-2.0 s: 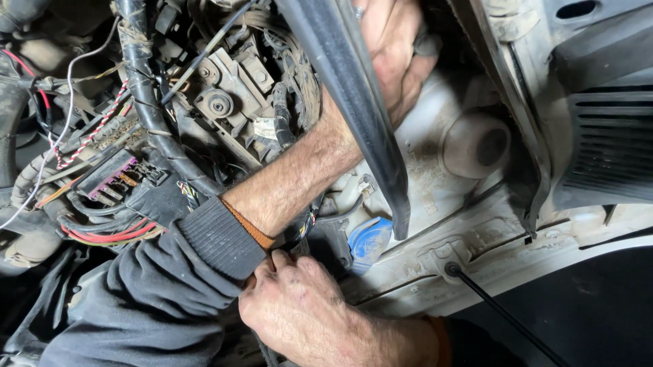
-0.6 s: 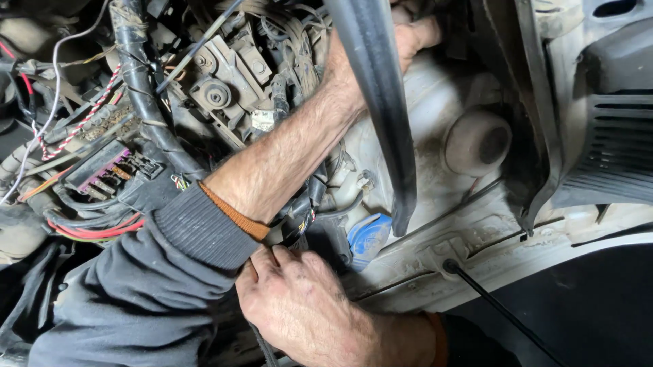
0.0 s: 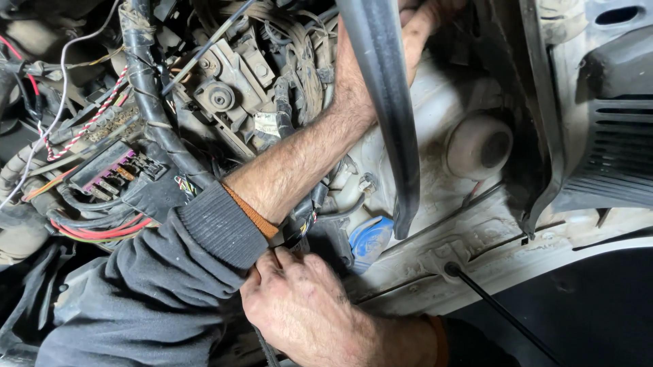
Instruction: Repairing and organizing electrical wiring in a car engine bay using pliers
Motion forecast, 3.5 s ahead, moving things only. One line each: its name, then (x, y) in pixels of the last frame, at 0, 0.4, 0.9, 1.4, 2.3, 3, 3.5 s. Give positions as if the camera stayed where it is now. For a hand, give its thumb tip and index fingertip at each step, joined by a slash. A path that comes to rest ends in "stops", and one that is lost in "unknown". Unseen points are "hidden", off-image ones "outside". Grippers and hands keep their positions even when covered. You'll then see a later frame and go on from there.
dusty brown wire bundle: (304, 63) (292, 53) (281, 44) (273, 38) (256, 44) (295, 100) (288, 99)
left hand: (441, 14)/(411, 35) (429, 19)/(438, 5) (322, 69)/(346, 55) (325, 75)/(341, 71) (321, 65)/(329, 60) (336, 75)/(330, 62) (325, 76)/(318, 46)
right hand: (265, 286)/(264, 280) (259, 290)/(255, 272) (242, 287)/(250, 245) (254, 298)/(257, 276) (256, 292)/(246, 255) (251, 281)/(251, 255) (262, 282)/(263, 261)

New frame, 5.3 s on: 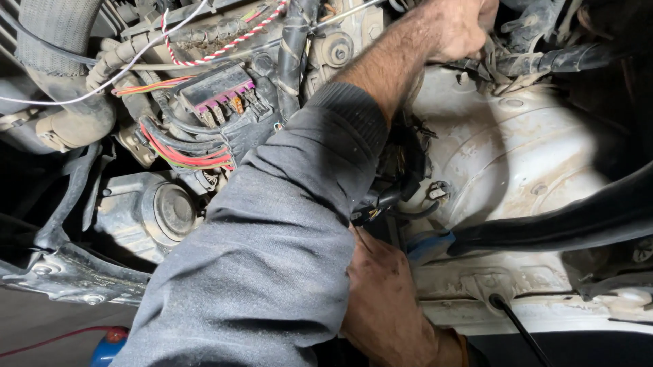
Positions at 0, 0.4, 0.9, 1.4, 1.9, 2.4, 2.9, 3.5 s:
dusty brown wire bundle: hidden hidden (417, 20) (411, 34) (418, 32) (413, 27) (410, 36) (424, 12)
left hand: (467, 48)/(472, 41) (462, 55)/(463, 35) (457, 75)/(466, 59) (499, 68)/(486, 63) (504, 50)/(496, 43) (489, 72)/(493, 62) (460, 64)/(488, 64) (465, 40)/(489, 47)
right hand: (344, 355)/(353, 353) (340, 275)/(342, 266) (332, 285)/(342, 285) (338, 280)/(335, 270) (335, 289)/(340, 286) (339, 277)/(344, 282) (326, 273)/(342, 286) (318, 267)/(321, 254)

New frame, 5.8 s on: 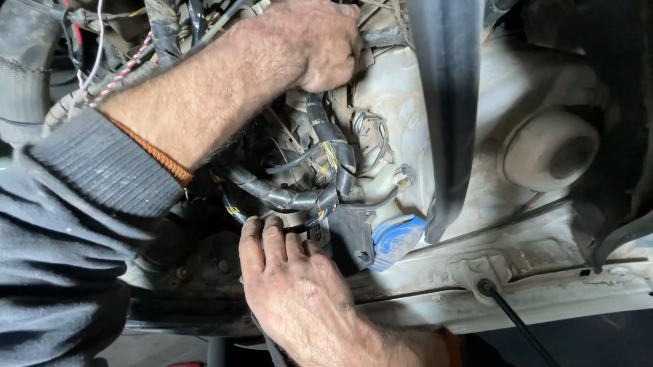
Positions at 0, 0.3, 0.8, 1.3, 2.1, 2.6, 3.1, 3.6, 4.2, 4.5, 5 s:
dusty brown wire bundle: hidden hidden (300, 38) (300, 38) outside outside outside outside outside outside outside
left hand: (343, 45)/(357, 54) (338, 88)/(356, 61) (305, 169)/(290, 136) (300, 130)/(286, 74) (315, 132)/(297, 68) (327, 144)/(328, 86) (319, 26)/(319, 22) (354, 10)/(356, 3) (354, 12)/(337, 12) outside (363, 7)/(333, 17)
right hand: (259, 252)/(256, 216) (255, 259)/(244, 230) (247, 287)/(218, 251) (371, 94)/(386, 54) (310, 16)/outside (333, 12)/outside (361, 24)/outside (317, 57)/(341, 14) (337, 16)/outside (335, 13)/(334, 10) (331, 32)/(333, 19)

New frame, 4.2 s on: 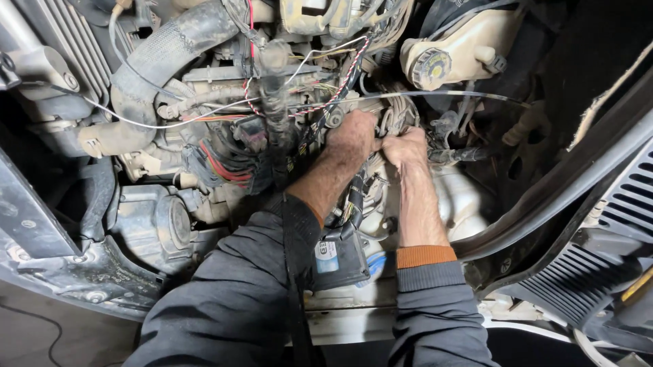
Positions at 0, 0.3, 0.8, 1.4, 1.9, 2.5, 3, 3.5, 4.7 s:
dusty brown wire bundle: (398, 114) (393, 116) (393, 122) (397, 124) (406, 112) (411, 114) (403, 111) stops
left hand: (378, 145)/(368, 138) (376, 130)/(364, 126) (383, 146)/(363, 138) (382, 148)/(365, 152) (363, 164)/(362, 158) (365, 165)/(357, 167) (370, 174)/(359, 165) (372, 175)/(359, 165) (367, 167)/(366, 171)

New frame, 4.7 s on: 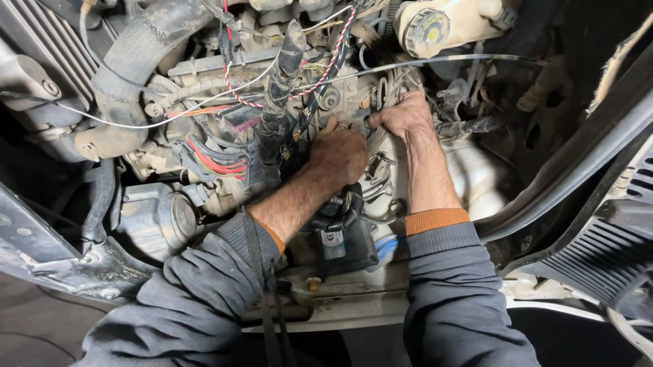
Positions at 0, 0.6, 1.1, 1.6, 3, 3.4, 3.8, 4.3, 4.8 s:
thick black taped wiring harness: (268, 158) (268, 158) (268, 158) (268, 158) (268, 158) (268, 158) (261, 169) (250, 210) (258, 189)
dusty brown wire bundle: (393, 90) (386, 96) (389, 84) (375, 68) (394, 69) (388, 87) (382, 108) (390, 110) (390, 110)
left hand: (365, 148)/(366, 152) (362, 159)/(359, 150) (376, 131)/(383, 143) (360, 139)/(369, 141) (356, 155)/(350, 162) (371, 155)/(361, 164) (321, 212)/(325, 183) (324, 246)/(326, 234) (327, 233)/(329, 231)
right hand: (364, 123)/(378, 115) (368, 125)/(379, 112) (372, 123)/(387, 107) (371, 108)/(389, 94) (370, 102)/(373, 108) (366, 92)/(369, 104) (375, 76)/(383, 82) (408, 172)/(410, 153) (366, 248)/(369, 209)

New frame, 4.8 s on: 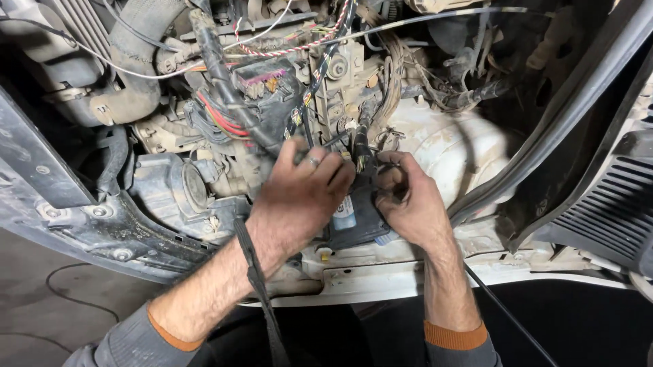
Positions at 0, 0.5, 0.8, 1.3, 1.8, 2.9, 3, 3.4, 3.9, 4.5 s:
thick black taped wiring harness: (271, 148) (257, 188) (239, 194) (384, 114) hidden (368, 117) (370, 117) (383, 118) (388, 117) (372, 116)
left hand: (341, 175)/(343, 172) (336, 191)/(341, 190) (343, 195)/(349, 187) (403, 142)/(381, 132) (452, 139)/(449, 135) (328, 186)/(340, 164) (336, 184)/(349, 177) (330, 200)/(337, 170) (343, 104)/(340, 117) (338, 117)/(344, 104)
right hand: (379, 199)/(379, 162) (368, 201)/(385, 156) (367, 200)/(376, 173) (344, 215)/(374, 201) (382, 173)/(388, 171) (443, 88)/(445, 88) (446, 92)/(445, 98) (444, 94)/(460, 75) (446, 94)/(471, 79) (440, 96)/(459, 80)

